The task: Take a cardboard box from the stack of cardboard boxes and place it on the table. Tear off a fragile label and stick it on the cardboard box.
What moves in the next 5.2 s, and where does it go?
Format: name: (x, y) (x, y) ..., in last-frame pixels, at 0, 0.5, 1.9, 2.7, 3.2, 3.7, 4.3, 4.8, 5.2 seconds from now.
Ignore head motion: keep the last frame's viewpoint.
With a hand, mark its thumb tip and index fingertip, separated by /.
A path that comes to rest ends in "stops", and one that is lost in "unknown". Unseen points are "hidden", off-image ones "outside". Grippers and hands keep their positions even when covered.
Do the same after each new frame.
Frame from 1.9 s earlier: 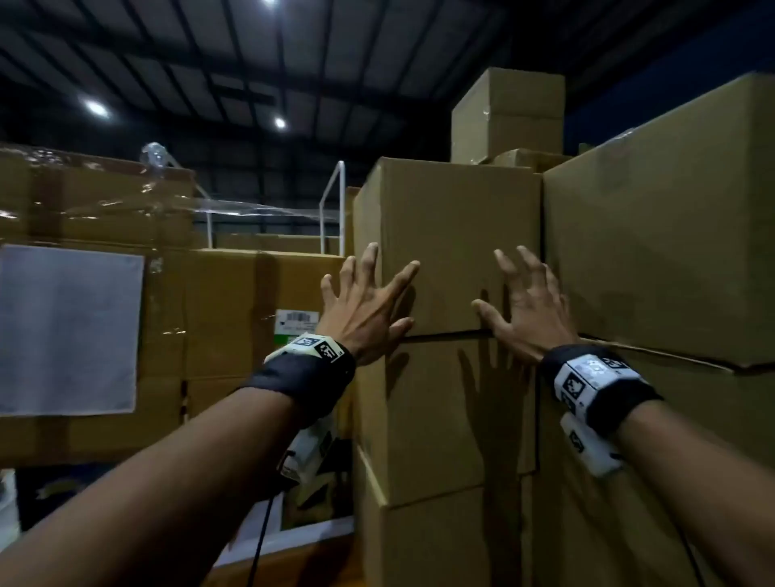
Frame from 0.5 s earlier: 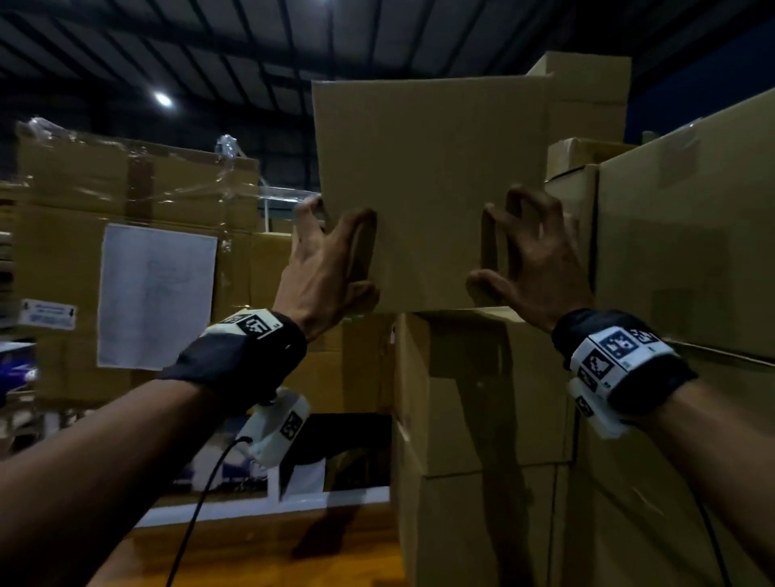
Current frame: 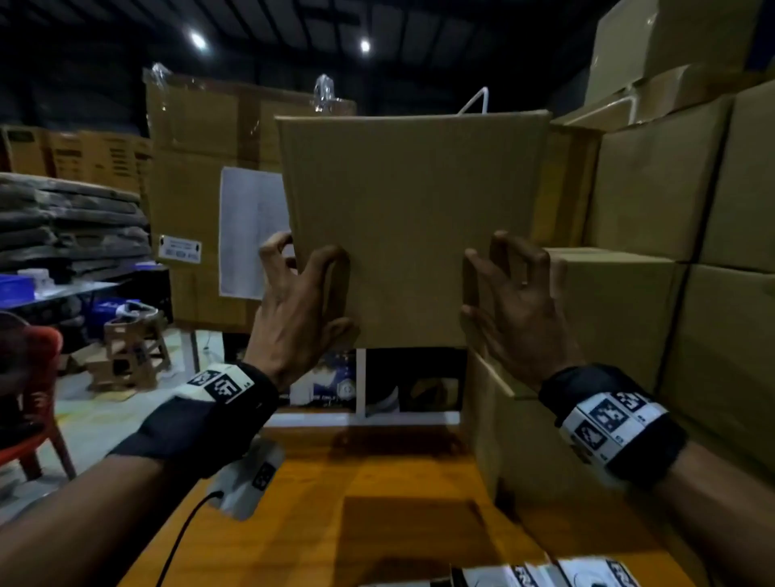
small cardboard box: (412, 230) (366, 422) (354, 453) (361, 446) stops
black and white fragile label: (515, 579) (515, 579) (515, 579) outside outside outside (541, 560) (561, 553) (567, 542)
left hand: (349, 331)/(337, 254) (315, 514)/(311, 445) (304, 466)/(312, 418) outside outside outside outside outside outside
right hand: (469, 306)/(474, 253) (426, 497)/(415, 442) (416, 454)/(409, 416) outside outside (477, 574)/(474, 563) (532, 530)/(531, 515) (561, 520)/(548, 502) (572, 498)/(563, 490)

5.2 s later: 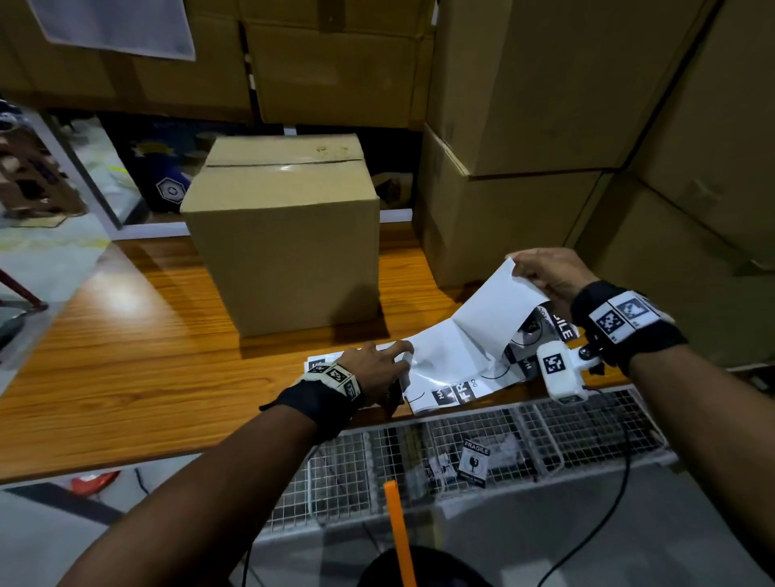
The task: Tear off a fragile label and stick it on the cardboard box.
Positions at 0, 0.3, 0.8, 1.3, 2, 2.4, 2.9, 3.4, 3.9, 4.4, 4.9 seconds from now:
black and white fragile label: (500, 309) (525, 264) (393, 320) (316, 307) (274, 265) (279, 264) stops
left hand: (397, 387)/(403, 363) (390, 389)/(405, 362) (387, 261)/(382, 299) (312, 288)/(307, 289) (240, 239)/(223, 204) (256, 238)/(249, 200) (249, 225)/(250, 201) (251, 218)/(251, 202) (262, 222)/(252, 199) (269, 254)/(257, 203) (259, 248)/(254, 202)
right hand: (513, 270)/(505, 264) (540, 239)/(534, 224) (400, 355)/(392, 350) (352, 291)/(354, 259) (303, 233)/(307, 228) (302, 232)/(312, 231) (307, 228)/(321, 232) (271, 243)/(295, 204) (340, 214)/(318, 196) (318, 225)/(318, 202) (309, 255)/(302, 245)

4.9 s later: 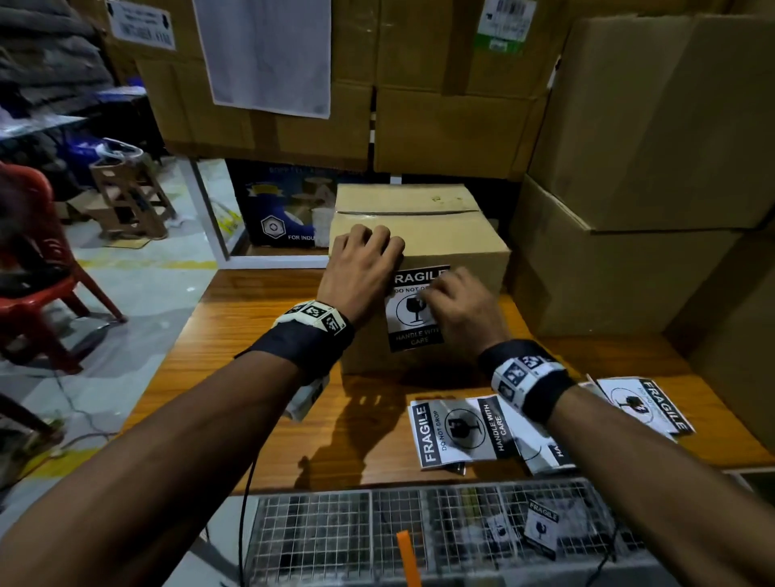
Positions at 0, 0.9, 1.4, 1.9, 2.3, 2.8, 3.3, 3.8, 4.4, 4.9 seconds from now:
small cardboard box: (415, 278) (415, 276) (415, 274) (412, 274) (412, 273) (409, 273) (408, 275) (409, 278) (382, 276) (250, 275)
black and white fragile label: (417, 307) (418, 302) (419, 302) (421, 301) (419, 299) (418, 297) (416, 300) (416, 300) (383, 300) (235, 295)
left hand: (387, 291)/(390, 248) (388, 278)/(393, 247) (392, 275)/(395, 246) (390, 275)/(395, 247) (391, 272)/(397, 242) (389, 270)/(396, 242) (394, 266)/(395, 243) (397, 264)/(397, 241) (334, 281)/(343, 238) (152, 288)/(167, 247)
right hand: (435, 301)/(429, 291) (403, 350)/(408, 351) (445, 320)/(439, 308) (439, 351)/(438, 346) (432, 330)/(438, 325) (388, 344)/(397, 339) (444, 298)/(445, 295) (450, 261)/(463, 247) (437, 279)/(429, 239) (292, 262)/(276, 234)

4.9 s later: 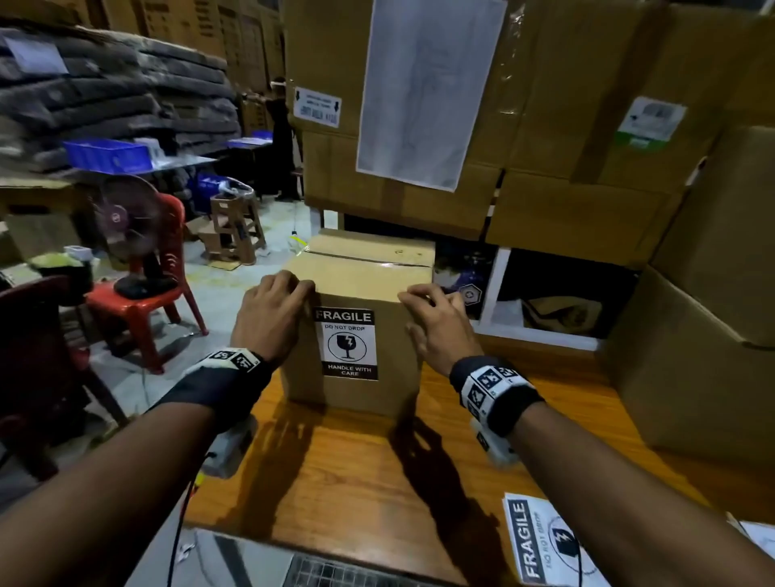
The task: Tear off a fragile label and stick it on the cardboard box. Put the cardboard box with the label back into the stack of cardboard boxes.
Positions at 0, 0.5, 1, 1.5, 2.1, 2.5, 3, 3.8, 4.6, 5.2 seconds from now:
small cardboard box: (357, 324) (333, 305) (333, 301) (337, 301) (343, 303) (365, 314) stops
small cardboard box: (727, 230) (727, 230) (727, 230) (727, 230) (727, 230) (727, 230) (727, 230) outside outside (703, 223)
black and white fragile label: (348, 344) (328, 327) stops
left hand: (284, 326)/(305, 292) (273, 309)/(285, 278) (277, 306)/(287, 275) (285, 314)/(292, 275) (298, 299)/(301, 268) (431, 331)/(438, 289) outside outside outside (648, 224)/(696, 122)
right hand: (411, 323)/(401, 294) (385, 308)/(376, 280) (386, 304)/(378, 276) (393, 305)/(384, 276) (401, 302)/(397, 263) (528, 299)/(526, 280) outside outside outside outside

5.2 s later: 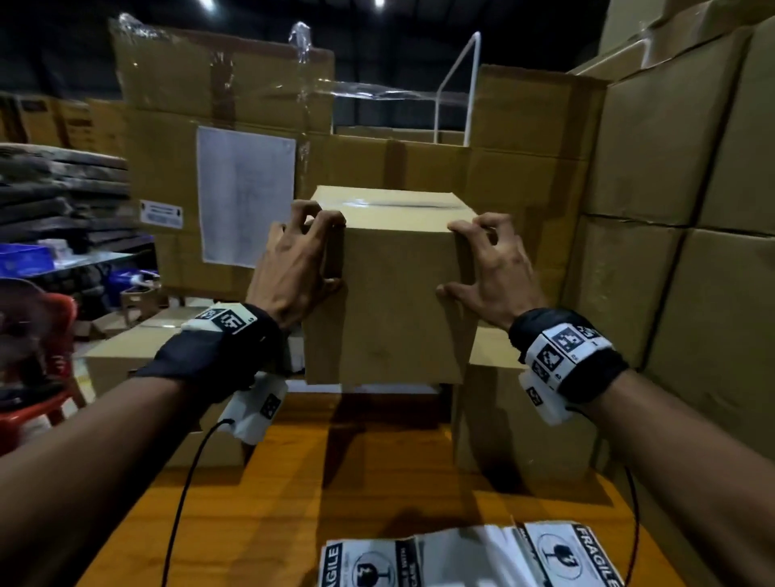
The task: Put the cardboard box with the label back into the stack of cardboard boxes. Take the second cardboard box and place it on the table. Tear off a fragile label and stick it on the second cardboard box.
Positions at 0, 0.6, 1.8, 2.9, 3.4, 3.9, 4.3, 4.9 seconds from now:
small cardboard box: (390, 284) (340, 402) stops
black and white fragile label: hidden hidden hidden hidden hidden (341, 537) (377, 541) (407, 532)
folded strip of fragile labels: (369, 565) (369, 565) (369, 565) (370, 582) (351, 574) (333, 573) (339, 564) (354, 581)
left hand: (341, 289)/(339, 224) (294, 423)/(294, 370) (373, 542)/(391, 497) (397, 527)/(411, 511) (350, 514)/(358, 494) (300, 519)/(306, 511) (317, 524)/(308, 482) outside
right hand: (444, 292)/(456, 228) (393, 409)/(396, 368) (433, 557)/(425, 536) (444, 571)/(440, 562) (446, 575)/(443, 569) (340, 544)/(353, 520) (395, 527)/(388, 516) (431, 493)/(429, 494)

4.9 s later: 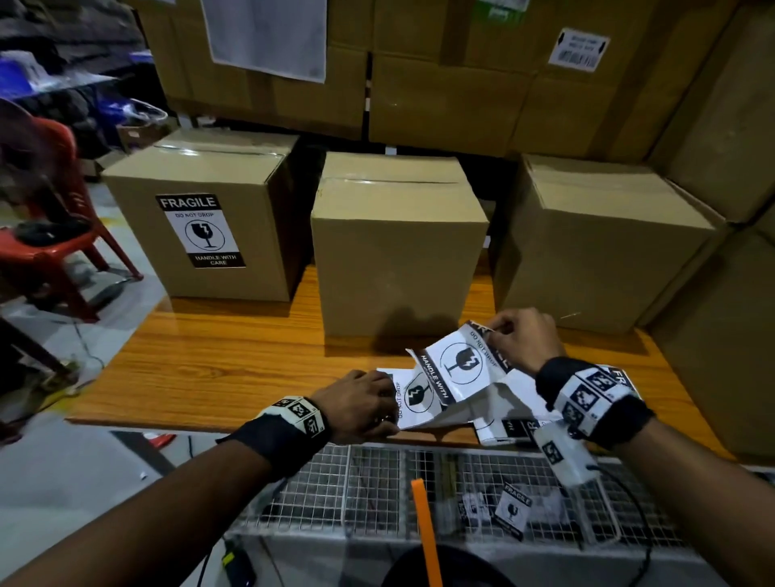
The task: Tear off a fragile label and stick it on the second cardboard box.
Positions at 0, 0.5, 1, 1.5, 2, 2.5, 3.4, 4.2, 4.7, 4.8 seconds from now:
black and white fragile label: (463, 363) (481, 345) (496, 370) (502, 377) (503, 381) (508, 384) (511, 384) (514, 382) (541, 356) (527, 364)
folded strip of fragile labels: (412, 397) (417, 390) (430, 394) (431, 396) stops
left hand: (398, 428)/(391, 420) (402, 420)/(398, 408) (425, 398)/(431, 381) (424, 403)/(434, 382) (423, 406)/(435, 381) (422, 406)/(436, 379) (426, 409)/(438, 380) (427, 407)/(436, 382) (419, 420)/(428, 400) (431, 418)/(430, 395)
right hand: (490, 333)/(487, 334) (516, 322)/(514, 319) (533, 350)/(535, 352) (541, 368)/(543, 368) (544, 370)/(545, 370) (549, 377)/(550, 376) (556, 381)/(555, 378) (560, 381)/(558, 373) (594, 337)/(592, 330) (571, 333)/(567, 328)

